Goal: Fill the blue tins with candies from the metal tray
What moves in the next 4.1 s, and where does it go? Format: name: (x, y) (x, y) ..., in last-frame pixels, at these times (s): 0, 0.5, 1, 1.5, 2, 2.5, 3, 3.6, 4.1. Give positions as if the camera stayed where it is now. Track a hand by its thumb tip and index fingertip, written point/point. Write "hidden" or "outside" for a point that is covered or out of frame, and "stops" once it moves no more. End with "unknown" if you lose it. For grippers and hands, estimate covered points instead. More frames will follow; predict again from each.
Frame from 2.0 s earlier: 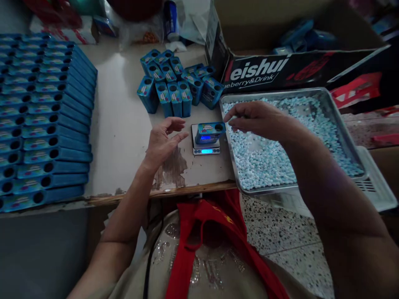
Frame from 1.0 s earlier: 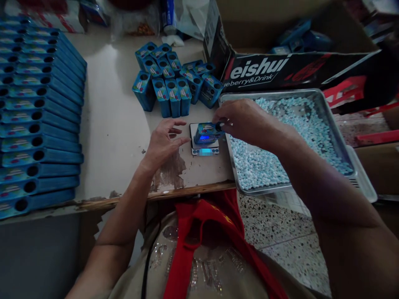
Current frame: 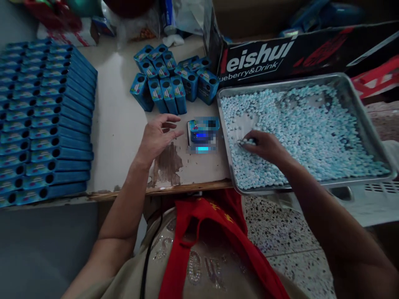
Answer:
blue candy tin: (204, 130) (204, 130) (204, 130) (204, 130) (204, 130) (204, 130) (223, 123) (206, 113) (204, 124)
handful of pale blue candies: (249, 141) (235, 117) (221, 117) (226, 109) (214, 122) hidden hidden hidden hidden
left hand: (182, 132)/(178, 122) (183, 133)/(178, 123) (177, 137)/(173, 125) (180, 135)/(177, 125) (179, 136)/(175, 125) (183, 140)/(178, 123) (219, 125)/(224, 117) (208, 120)/(199, 106) (198, 130)/(186, 114)
right hand: (241, 148)/(242, 145) (222, 126)/(223, 124) (208, 125)/(207, 120) (213, 117)/(209, 117) (217, 124)/(209, 126) (230, 120)/(230, 117) (239, 104)/(236, 118) (243, 112)/(242, 112) (252, 110)/(252, 115)

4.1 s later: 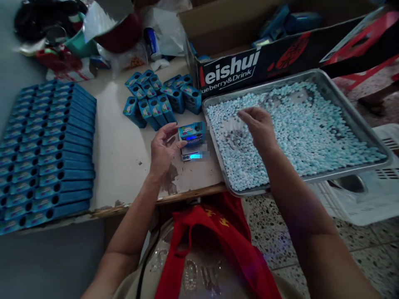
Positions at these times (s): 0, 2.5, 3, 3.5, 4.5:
blue candy tin: (191, 134) (74, 95) (63, 93) hidden hidden
blue candy tin: (134, 111) (134, 111) (134, 111) (124, 129) (191, 138)
left hand: (187, 140)/(175, 127) (74, 91)/(76, 91) (132, 132)/(128, 107) (130, 130)/(122, 122) (159, 135)/(157, 120)

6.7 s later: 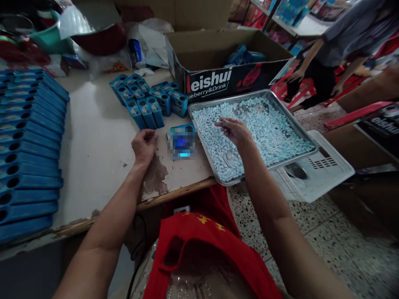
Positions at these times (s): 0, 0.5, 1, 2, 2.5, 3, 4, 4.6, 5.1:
blue candy tin: (182, 136) (182, 136) (182, 136) (182, 136) (182, 144) (55, 227) (42, 219) stops
blue candy tin: (137, 114) (137, 114) (137, 114) (137, 114) (137, 114) (137, 114) (128, 124) (179, 136) (182, 136)
left hand: (156, 137)/(154, 134) (158, 138)/(156, 135) (159, 139)/(157, 135) (160, 137)/(158, 134) (182, 149)/(184, 139) (54, 237)/(57, 218) (138, 129)/(128, 126) (186, 144)/(177, 128) (143, 131)/(140, 132)
right hand: (219, 118)/(220, 120) (209, 118)/(207, 121) (194, 122)/(190, 122) (219, 143)/(216, 144) (215, 147)/(218, 147) (217, 149)/(216, 145) (216, 144)/(214, 143) (225, 134)/(224, 130) (214, 158)/(210, 145)

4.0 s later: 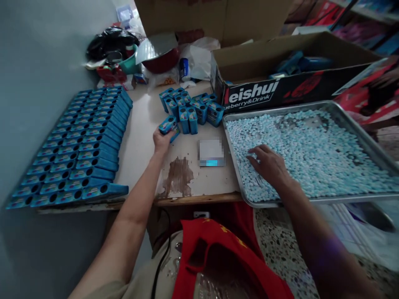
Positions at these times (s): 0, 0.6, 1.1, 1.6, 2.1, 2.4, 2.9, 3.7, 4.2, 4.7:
blue candy tin: (169, 127) (211, 142) (214, 143) (214, 143) (214, 143) (214, 143) (240, 131) (211, 139) stops
left hand: (176, 131)/(169, 128) (216, 151)/(210, 134) (179, 134)/(177, 134) (184, 138)/(182, 136) (185, 136)/(182, 137) (208, 150)/(198, 137) (233, 131)/(245, 133) (213, 147)/(202, 133) (189, 132)/(187, 137) (192, 132)/(189, 138)
right hand: (249, 156)/(246, 154) (262, 146)/(262, 141) (245, 170)/(242, 155) (253, 161)/(258, 164) (254, 162)/(252, 162) (251, 152)/(250, 150) (254, 124)/(247, 137) (275, 118)/(259, 127) (241, 148)/(243, 142) (249, 150)/(252, 149)

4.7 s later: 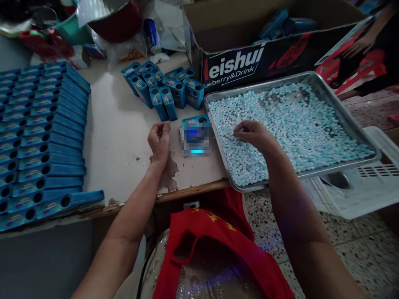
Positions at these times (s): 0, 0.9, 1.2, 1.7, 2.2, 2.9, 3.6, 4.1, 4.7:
blue candy tin: (196, 127) (195, 124) (227, 119) (191, 122) (195, 128) (195, 128) (195, 128) (203, 127) (73, 197)
left hand: (169, 120)/(167, 128) (197, 131)/(186, 123) (213, 115)/(220, 112) (195, 128)/(183, 119) unknown

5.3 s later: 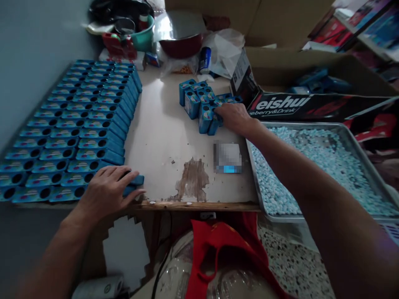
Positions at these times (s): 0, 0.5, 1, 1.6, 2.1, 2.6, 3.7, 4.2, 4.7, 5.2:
blue candy tin: (216, 117) (235, 147) (240, 145) (240, 145) (240, 145) (240, 145) (231, 133) (133, 155) (129, 171) (130, 174)
left hand: (141, 186)/(144, 178) (141, 182)/(143, 176) (135, 180)/(146, 158) (150, 171)/(160, 160) (200, 135)/(197, 135) (201, 141)/(200, 139) (235, 138)/(227, 126) (138, 159)/(137, 146) (134, 177)/(138, 162) (137, 178)/(142, 167)
right hand: (222, 117)/(217, 119) (232, 145)/(243, 147) (273, 146)/(276, 146) (260, 178)/(260, 177) (293, 140)/(296, 144) (269, 148)/(265, 147) (277, 143)/(275, 140) (264, 154)/(261, 152) (254, 153)/(254, 152) (214, 114)/(206, 115)

